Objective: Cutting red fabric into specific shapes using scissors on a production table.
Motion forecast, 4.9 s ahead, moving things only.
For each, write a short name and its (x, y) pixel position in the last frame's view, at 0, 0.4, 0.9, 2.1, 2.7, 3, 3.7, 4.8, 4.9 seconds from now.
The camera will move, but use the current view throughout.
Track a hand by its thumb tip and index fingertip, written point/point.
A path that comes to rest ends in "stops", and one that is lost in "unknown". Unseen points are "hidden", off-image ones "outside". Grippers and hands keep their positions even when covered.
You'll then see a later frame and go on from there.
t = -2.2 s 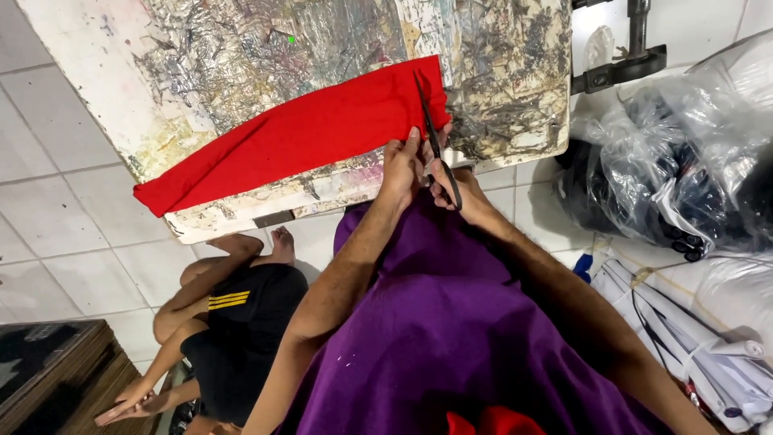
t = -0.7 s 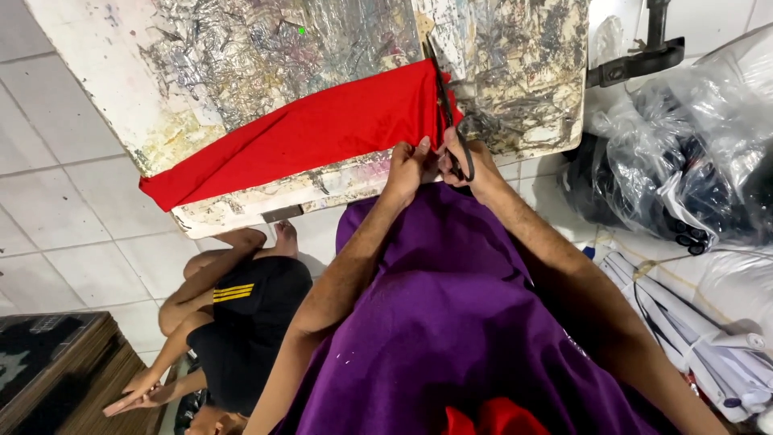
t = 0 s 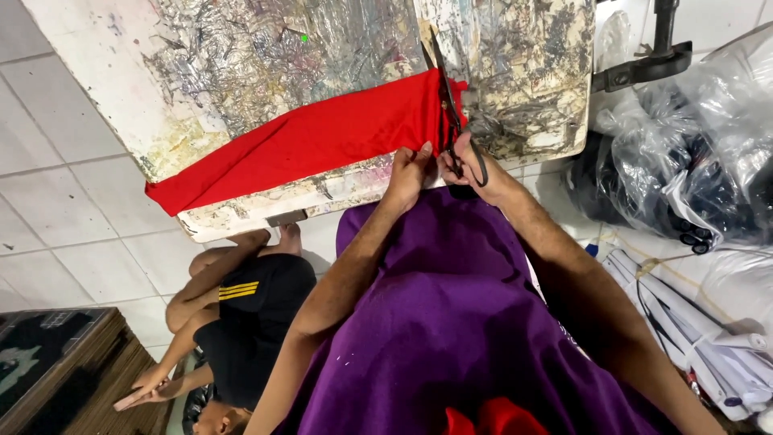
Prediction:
black scissors: (452, 109) (454, 92) (467, 93) (401, 88) (539, 131) (501, 184) (476, 210) (446, 208) (445, 208)
short red fabric offcut: hidden hidden (453, 128) (508, 47) stops
left hand: (429, 144)/(430, 164) (428, 146)/(429, 158) (368, 113)/(363, 113) (217, 155)/(216, 136) (387, 161)/(387, 136) (408, 142)/(408, 140) (413, 128)/(407, 136) (422, 133)/(417, 142) (420, 138)/(418, 145)
right hand: (465, 133)/(450, 166) (459, 106)/(452, 149) (480, 116)/(491, 107) (433, 98)/(426, 89) (482, 151)/(498, 144) (462, 209)/(473, 215) (465, 240)/(473, 253) (457, 227)/(441, 255) (456, 230)/(439, 256)

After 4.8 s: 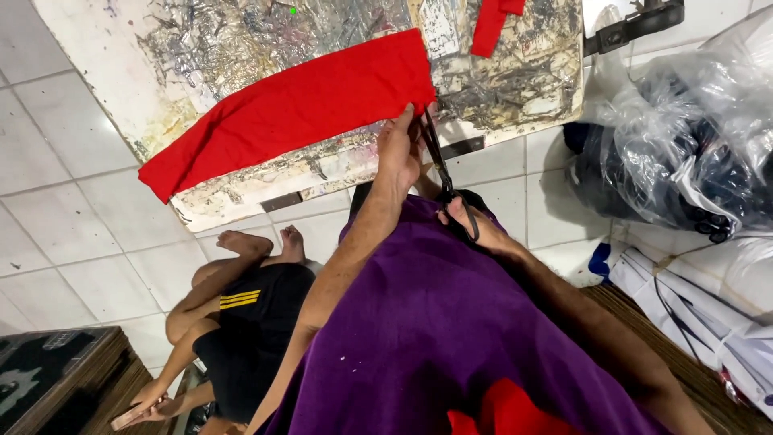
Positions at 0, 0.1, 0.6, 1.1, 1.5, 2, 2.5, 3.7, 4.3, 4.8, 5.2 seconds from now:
black scissors: (442, 175) (441, 174) (430, 153) (429, 146) (429, 136) (427, 134) (430, 129) (436, 116) (433, 104) (432, 94) (439, 77)
long red fabric piece: (294, 109) (293, 107) (294, 111) (294, 112) (294, 117) (292, 117) (293, 119) (294, 125) (291, 126) (290, 123) (295, 119)
left hand: (414, 100)/(410, 112) (412, 106)/(411, 114) (408, 106)/(412, 116) (411, 110)/(423, 111) (416, 111)/(426, 117) (418, 111)/(421, 123) (418, 128)/(420, 142) (419, 144)/(421, 144) (416, 145)/(417, 145) (411, 142)/(413, 139) (416, 135)/(419, 132)
right hand: (454, 191)/(440, 228) (453, 193)/(439, 229) (436, 168)/(426, 200) (433, 164)/(431, 202) (434, 155)/(426, 194) (425, 151)/(427, 192) (429, 141)/(421, 174) (444, 129)/(423, 170) (443, 116)/(428, 165) (441, 110)/(435, 156) (443, 92)/(442, 139)

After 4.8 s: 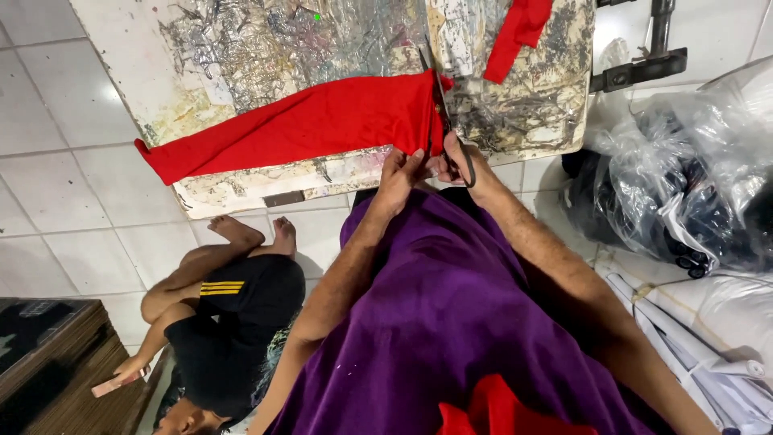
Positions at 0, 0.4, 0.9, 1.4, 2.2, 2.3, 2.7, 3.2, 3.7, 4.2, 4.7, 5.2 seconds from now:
black scissors: (444, 114) (452, 98) (456, 96) (455, 93) (579, 15) (564, 2) outside stops
long red fabric piece: (302, 122) (308, 120) (315, 117) (304, 114) (302, 108) (304, 103) (312, 110) (307, 118) (279, 102) (287, 100) (286, 109) (289, 109)
narrow red fabric strip: hidden hidden hidden (449, 102) (466, 59) stops
left hand: (417, 154)/(419, 151) (423, 148)/(426, 145) (402, 76)/(399, 56) (419, 62)/(421, 69) (414, 40)/(409, 37) (410, 44)/(396, 16) (263, 117)/(235, 109) (237, 131)/(228, 127) (234, 152)/(206, 143) (214, 145)/(213, 143) (207, 167)/(208, 156) (191, 140)/(194, 134)
right hand: (451, 130)/(440, 172) (455, 113)/(449, 157) (468, 109)/(452, 148) (463, 99)/(465, 147) (534, 45)/(525, 65) (589, 19)/(539, 61) outside (403, 80)/(401, 50) (400, 77)/(404, 75) (390, 108)/(393, 108) (398, 111)/(403, 107) (393, 87)/(393, 82)

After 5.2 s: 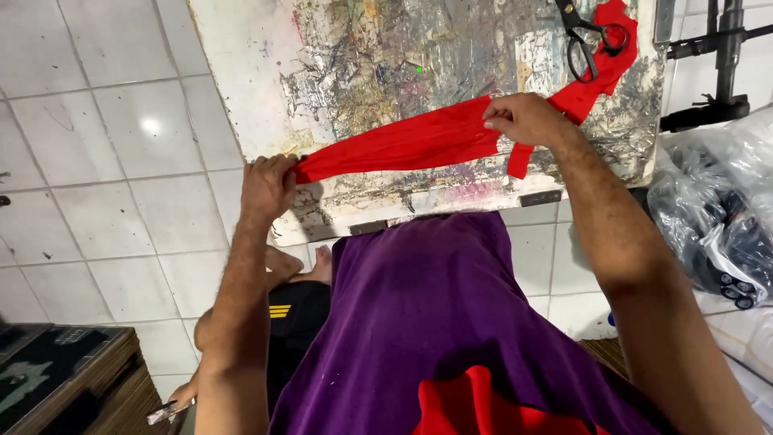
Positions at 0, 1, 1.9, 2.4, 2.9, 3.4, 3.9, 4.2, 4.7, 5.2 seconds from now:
black scissors: (572, 21) (572, 21) (572, 21) (572, 21) (572, 21) (572, 21) (571, 19) (620, 4) (654, 56) (613, 157)
long red fabric piece: (389, 145) (377, 136) (374, 152) (370, 141) (374, 138) (373, 133) (375, 134) (363, 143) (402, 132) (470, 166)
left hand: (294, 173)/(295, 167) (242, 177)/(252, 160) (253, 205)/(259, 186) (232, 201)/(234, 176) (226, 178)/(231, 143) (459, 130)/(459, 90) (457, 96)/(452, 87) (433, 77)/(433, 96) (416, 102)/(421, 119) (499, 138)/(483, 159)
right hand: (491, 127)/(488, 122) (545, 87)/(523, 81) (496, 138)/(492, 140) (492, 112)/(490, 104) (494, 62)/(497, 57) (586, 54)/(606, 30) (581, 57)/(609, 39) (638, 21)/(642, 27) (637, 135)/(610, 131) (666, 232)/(576, 180)

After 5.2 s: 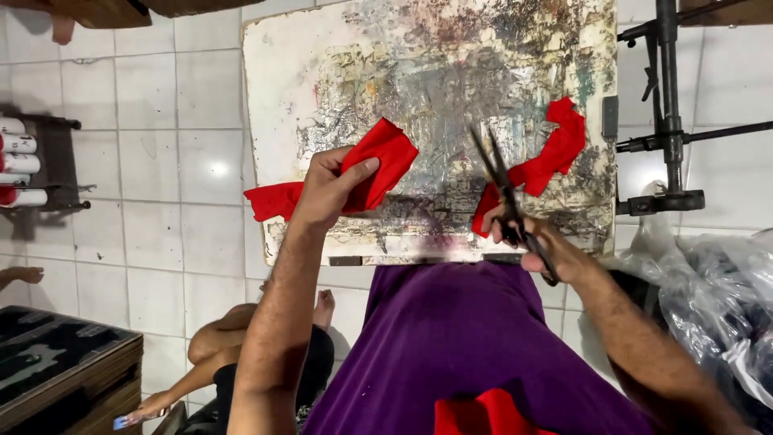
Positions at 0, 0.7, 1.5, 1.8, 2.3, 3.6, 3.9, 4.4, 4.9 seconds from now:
black scissors: (510, 205) (470, 226) (478, 240) (478, 235) (471, 234) (467, 233) (472, 241) (468, 241) (467, 234)
long red fabric piece: (362, 181) (388, 192) (408, 209) (408, 200) (413, 203) (412, 213) (410, 217) (409, 224) (416, 234)
left hand: (385, 165)/(373, 178) (414, 175)/(400, 190) (435, 197)/(418, 210) (430, 188)/(420, 194) (438, 195)/(433, 198) (436, 204)/(434, 205) (431, 192)/(430, 191) (433, 193)/(429, 194) (444, 210)/(440, 210)
right hand: (533, 265)/(488, 224) (486, 264)/(476, 254) (494, 275)/(483, 274) (481, 279)/(488, 281) (480, 263)/(468, 265) (474, 275)/(470, 270) (478, 272)/(478, 278) (477, 281)/(475, 281) (474, 277)/(467, 264)

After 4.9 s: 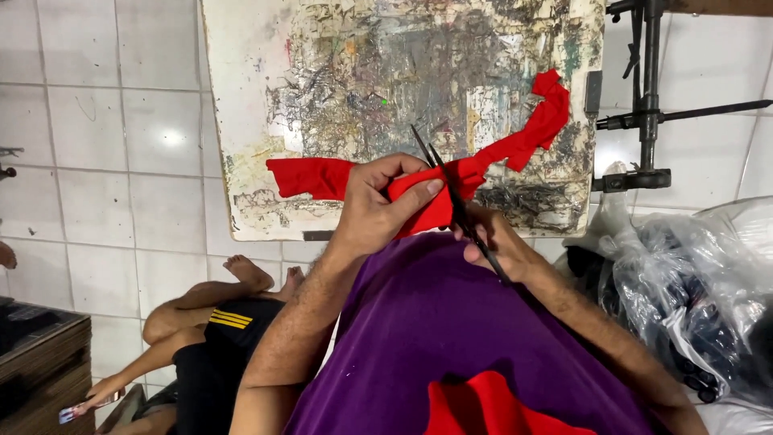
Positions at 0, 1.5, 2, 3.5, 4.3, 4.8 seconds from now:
black scissors: (457, 205) (453, 223) (453, 215) (468, 208) (538, 143) (525, 161)
long red fabric piece: (408, 203) (413, 215) (411, 204) (407, 200) (424, 186) (387, 170)
left hand: (439, 178)/(435, 177) (441, 199)/(422, 198) (424, 181)/(412, 187) (432, 175)/(418, 183) (456, 212)/(453, 167) (401, 166)/(399, 173)
right hand: (465, 250)/(454, 238) (467, 260)/(445, 270) (457, 246)/(459, 262) (472, 253)/(460, 270) (448, 193)/(457, 167) (499, 212)/(518, 189)

